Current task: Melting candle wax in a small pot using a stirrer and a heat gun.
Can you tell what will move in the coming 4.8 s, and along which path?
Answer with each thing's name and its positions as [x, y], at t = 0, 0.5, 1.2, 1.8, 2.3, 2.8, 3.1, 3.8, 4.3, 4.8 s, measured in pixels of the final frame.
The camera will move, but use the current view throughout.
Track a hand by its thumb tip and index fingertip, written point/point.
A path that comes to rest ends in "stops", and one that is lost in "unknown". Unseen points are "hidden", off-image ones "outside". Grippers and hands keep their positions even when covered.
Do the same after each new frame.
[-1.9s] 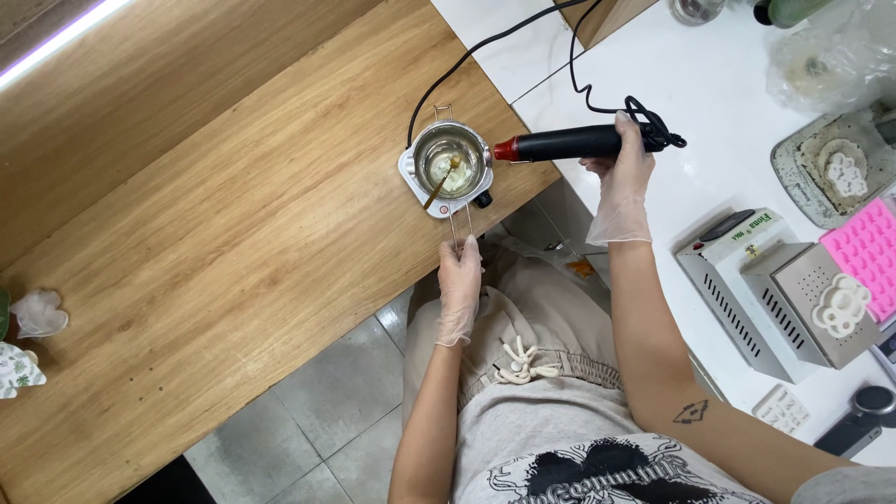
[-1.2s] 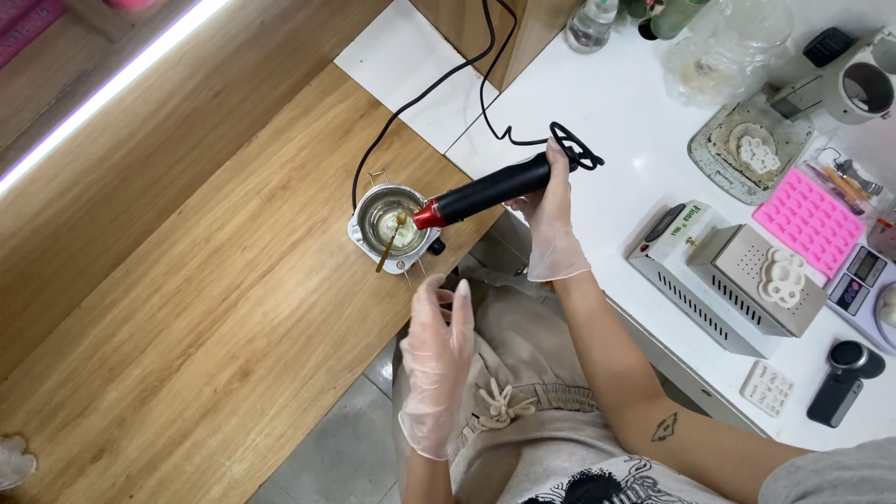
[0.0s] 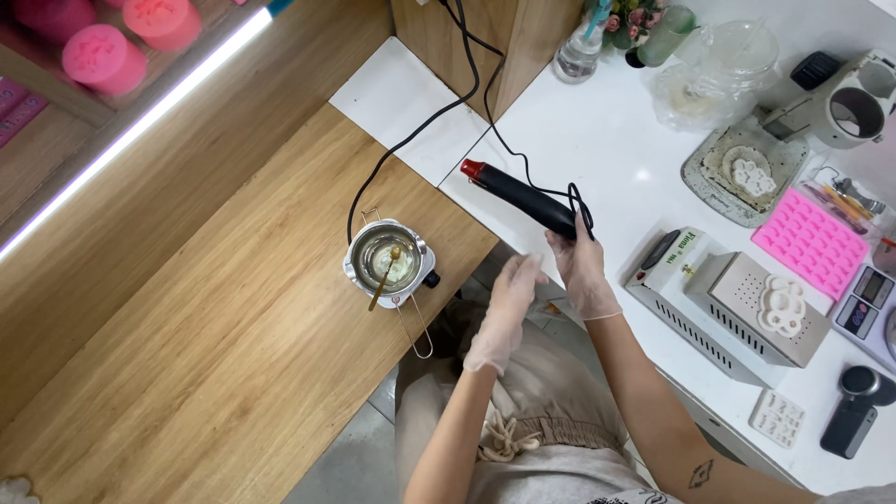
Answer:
black and red heat gun: [522, 197] [497, 164] [502, 152] [497, 166] stops
gold stirring spoon: [384, 279] [384, 279] [384, 279] [388, 284] [397, 243] [395, 239] [390, 244] [396, 238] [398, 244] [381, 258]
left hand: [536, 255]/[539, 263] [410, 376]/[427, 368] [407, 327]/[423, 324] [423, 329]/[427, 331] [413, 330]/[420, 329] [406, 331]/[411, 331] [395, 332]/[384, 320] [383, 335]/[358, 313] stops
right hand: [581, 213]/[567, 228] [543, 180]/[527, 188] [530, 178]/[524, 183] [371, 326]/[364, 310] [400, 241]/[391, 235] [405, 236]/[398, 240] [403, 237]/[397, 244] [390, 239]/[395, 246] [393, 234]/[396, 242] [382, 236]/[384, 249]

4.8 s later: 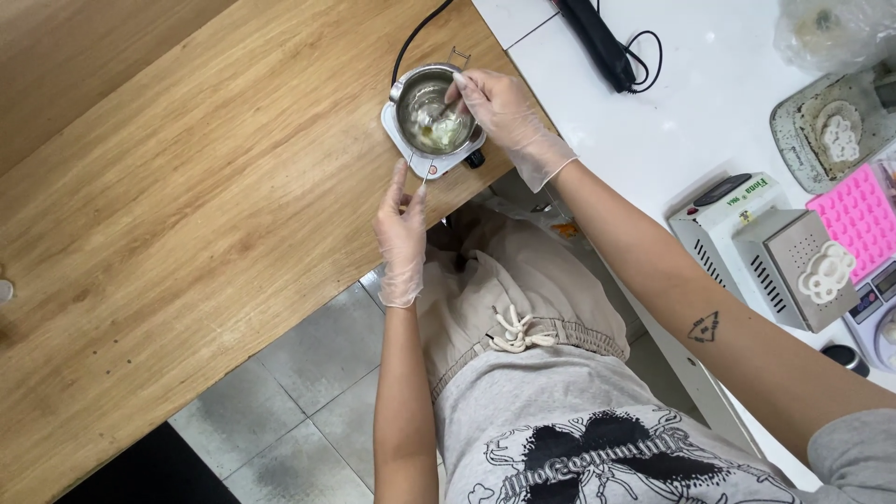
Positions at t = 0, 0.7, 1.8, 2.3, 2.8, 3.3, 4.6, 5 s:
small steel pot with wire handle: [435, 112] [438, 117] [439, 116] [439, 116] [439, 116] [440, 127] stops
gold stirring spoon: [442, 112] [460, 89] [456, 96] [449, 96] [450, 103] [472, 118] [446, 118] [452, 129]
left hand: [424, 195]/[403, 164] [425, 199]/[404, 167] [474, 161]/[464, 163] [459, 165]/[472, 159] [474, 184]/[490, 189] [421, 212]/[395, 207] [419, 229]/[402, 192] [419, 229]/[403, 191]
right hand: [459, 79]/[455, 98] [466, 60]/[464, 85] [466, 76]/[461, 88] [463, 74]/[453, 82] [449, 99]/[457, 102] [475, 91]/[479, 103] [469, 100]/[460, 116] [469, 100]/[463, 115]

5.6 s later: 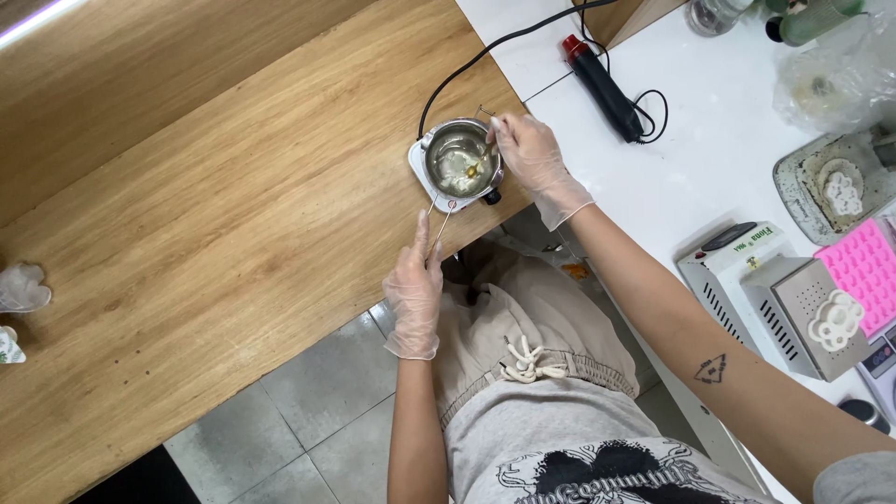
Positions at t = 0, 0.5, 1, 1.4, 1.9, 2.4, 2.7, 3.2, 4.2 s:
right hand: [496, 122]/[489, 141] [481, 135]/[476, 148] [476, 137]/[481, 152] [483, 131]/[485, 145] [483, 137]/[490, 154] [488, 140]/[487, 164] [490, 140]/[483, 163] [495, 130]/[503, 156] [497, 125]/[495, 156]

